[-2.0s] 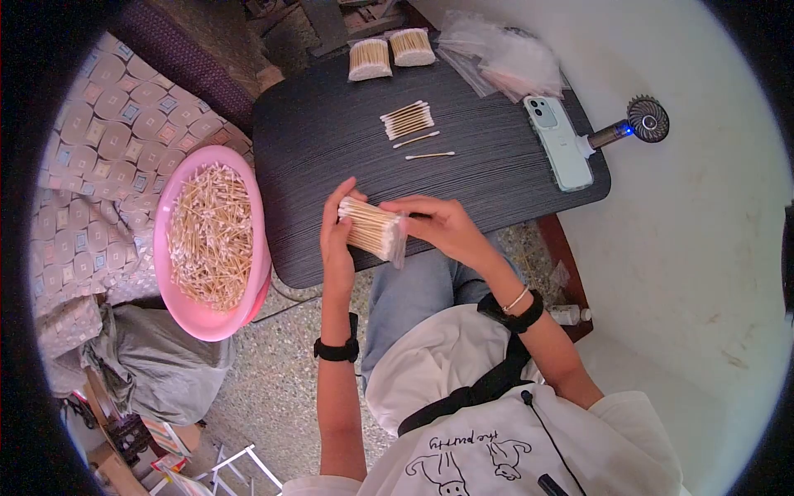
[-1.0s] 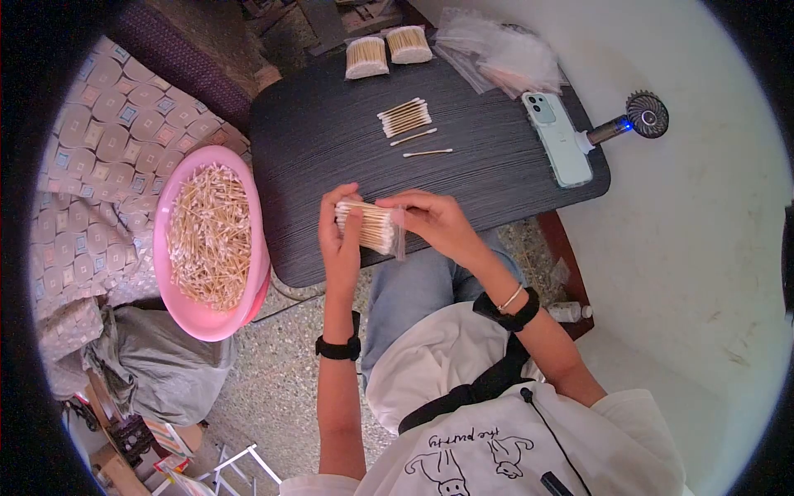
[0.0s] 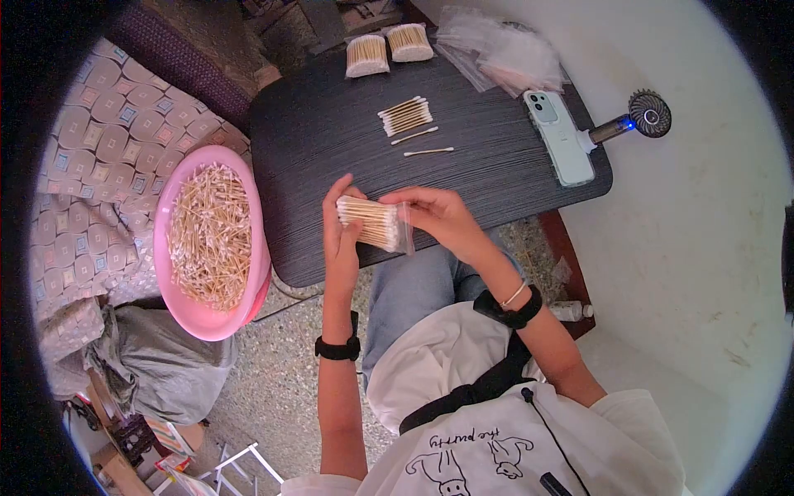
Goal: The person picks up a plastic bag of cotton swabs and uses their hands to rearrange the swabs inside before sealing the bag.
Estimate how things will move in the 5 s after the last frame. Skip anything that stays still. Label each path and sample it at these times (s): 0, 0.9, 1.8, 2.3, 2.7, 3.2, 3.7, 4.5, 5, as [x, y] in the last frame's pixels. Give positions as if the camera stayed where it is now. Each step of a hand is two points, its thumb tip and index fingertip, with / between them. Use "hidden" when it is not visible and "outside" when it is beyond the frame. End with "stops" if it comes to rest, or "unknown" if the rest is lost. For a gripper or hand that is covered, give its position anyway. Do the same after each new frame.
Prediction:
clear zip bag of cotton swabs: [373, 223] [371, 226] [356, 211] [401, 186] [401, 192] [398, 195] [393, 200] [374, 204] [391, 173]
left hand: [359, 216]/[350, 178] [363, 226]/[356, 188] [347, 210]/[328, 193] [384, 201]/[381, 176] [380, 197]/[389, 176] [370, 193]/[381, 172] [377, 197]/[384, 173] [362, 193]/[377, 179] [406, 198]/[392, 177]
right hand: [398, 214]/[385, 200] [392, 232]/[384, 208] [384, 217]/[376, 182] [406, 192]/[410, 153] [406, 196]/[405, 167] [400, 183]/[400, 165] [395, 199]/[393, 176] [393, 208]/[395, 172] [411, 189]/[413, 168]

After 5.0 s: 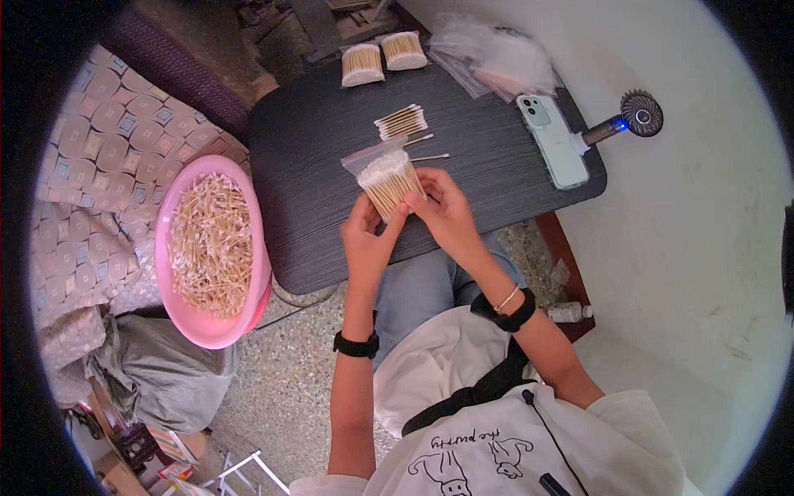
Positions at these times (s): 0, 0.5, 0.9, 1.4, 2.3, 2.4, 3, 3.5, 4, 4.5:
clear zip bag of cotton swabs: [388, 181] [389, 183] [387, 186] [389, 184] [389, 176] [388, 175] [387, 196] [396, 205] [399, 204] [387, 199]
left hand: [403, 205]/[389, 184] [397, 212]/[387, 187] [396, 217]/[382, 187] [396, 215]/[377, 183] [392, 209]/[380, 184] [387, 207]/[374, 180] [363, 199]/[369, 183] [369, 198]/[378, 190] [375, 205]/[379, 184] [374, 206]/[359, 177]
right hand: [408, 196]/[410, 175] [409, 201]/[408, 174] [407, 202]/[406, 174] [404, 208]/[409, 167] [394, 208]/[408, 165] [398, 208]/[415, 158] [430, 177]/[422, 169] [429, 181]/[421, 181] [436, 179]/[430, 174] [420, 196]/[416, 181]

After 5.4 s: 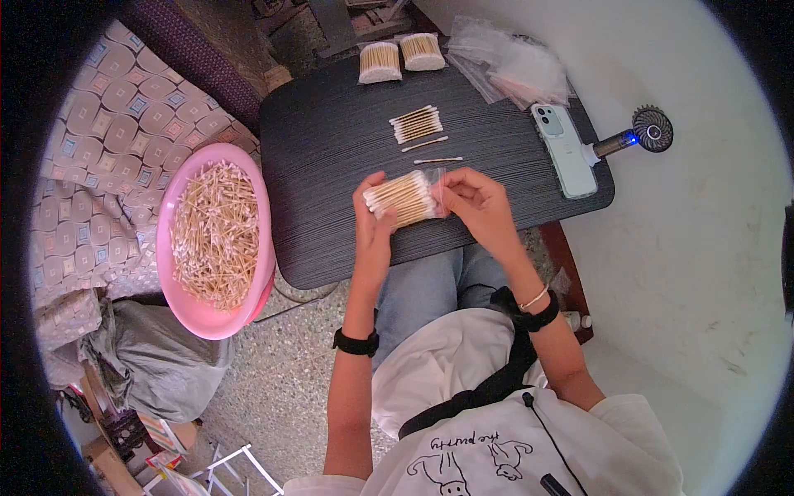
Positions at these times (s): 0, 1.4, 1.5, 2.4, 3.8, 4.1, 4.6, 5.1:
clear zip bag of cotton swabs: [403, 200] [394, 194] [393, 193] [401, 198] [403, 199] [404, 194] [394, 192] [392, 188]
left hand: [390, 203]/[379, 176] [400, 208]/[366, 171] [402, 208]/[370, 171] [405, 212]/[381, 175] [407, 209]/[381, 169] [427, 211]/[414, 186] [411, 198]/[408, 187] [414, 199]/[413, 189]
right hand: [439, 192]/[436, 188] [429, 200]/[429, 176] [427, 198]/[428, 179] [434, 196]/[433, 187] [430, 192]/[435, 191] [430, 191]/[429, 195] [434, 213]/[429, 198] [431, 220]/[425, 200]

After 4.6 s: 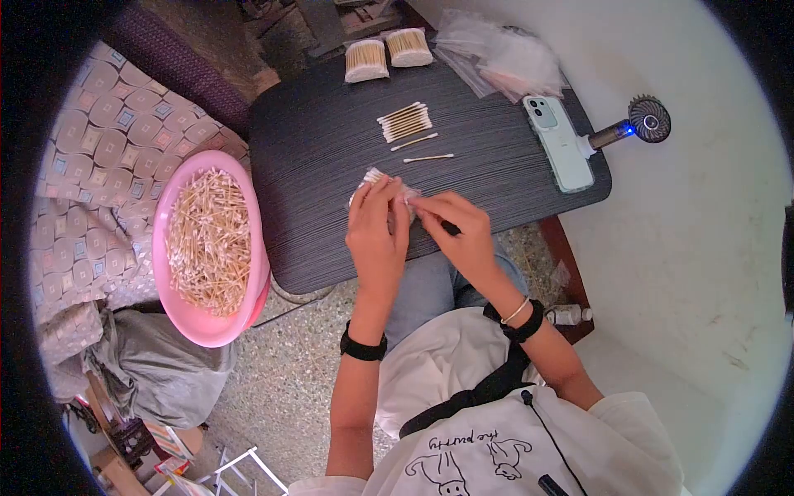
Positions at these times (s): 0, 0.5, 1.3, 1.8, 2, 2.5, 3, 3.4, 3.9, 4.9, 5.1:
clear zip bag of cotton swabs: [382, 193] [381, 190] [387, 211] [389, 213] [389, 214] [390, 213] [388, 212] [387, 212] [388, 213] [416, 206] [412, 203]
left hand: [401, 199]/[397, 188] [404, 200]/[402, 190] [370, 195]/[374, 177] [369, 196]/[374, 179] [370, 198]/[373, 181] [369, 196]/[372, 179] [368, 193]/[370, 181] [370, 191]/[370, 180] [369, 193]/[369, 181] [407, 213]/[386, 172] [407, 217]/[392, 183]
right hand: [425, 214]/[419, 198] [422, 221]/[415, 201] [417, 227]/[416, 214] [413, 234]/[419, 224] [418, 233]/[423, 225] [420, 234]/[428, 231] [421, 236]/[418, 223] [421, 222]/[419, 207] [419, 220]/[414, 205] [440, 181]/[429, 164] [444, 172]/[440, 140]

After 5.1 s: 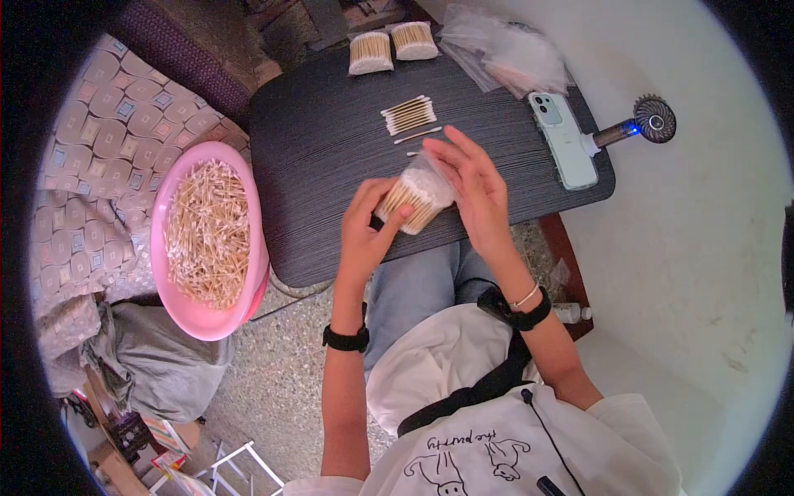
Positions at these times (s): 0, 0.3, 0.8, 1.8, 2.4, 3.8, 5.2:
clear zip bag of cotton swabs: [416, 196] [397, 190] [396, 199] [407, 202] [410, 208] [393, 217] [387, 220]
pair of wooden cotton swabs: [418, 140] [418, 140] [418, 140] [418, 140] [418, 140] [433, 164] [426, 223]
left hand: [410, 210]/[395, 176] [396, 202]/[383, 175] [402, 206]/[386, 182] [397, 196]/[390, 198] [401, 194]/[395, 200] [379, 180]/[374, 177] [417, 231]/[404, 214]
right hand: [449, 165]/[445, 133] [410, 199]/[404, 164] [407, 202]/[404, 172] [409, 197]/[412, 191] [415, 192]/[407, 193] [447, 165]/[449, 158] [436, 221]/[425, 237]

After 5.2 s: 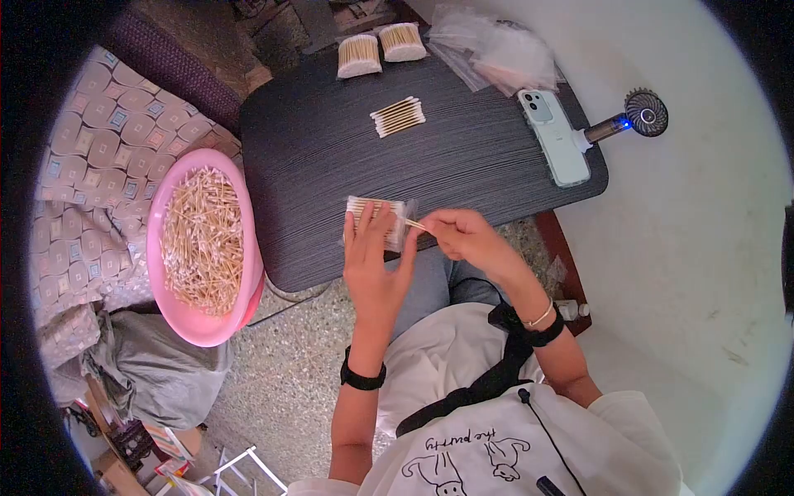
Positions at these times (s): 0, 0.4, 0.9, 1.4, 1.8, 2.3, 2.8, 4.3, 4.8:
pair of wooden cotton swabs: [416, 224] [421, 231] [417, 224] [403, 225] [396, 223] hidden hidden [400, 228] [403, 225]
left hand: [408, 233]/[394, 217] [404, 230]/[400, 221] [413, 237]/[411, 225] [370, 215]/[357, 193] [370, 218]/[360, 197] [371, 219]/[361, 196] [369, 218]/[361, 196] [347, 213]/[354, 201] [346, 212]/[355, 201]
right hand: [427, 223]/[417, 239] [430, 228]/[420, 245] [423, 225]/[417, 243] [417, 228]/[417, 249] [411, 223]/[414, 244] [410, 222]/[417, 244] [421, 237]/[423, 228] [417, 235]/[418, 230] [422, 226]/[432, 237]

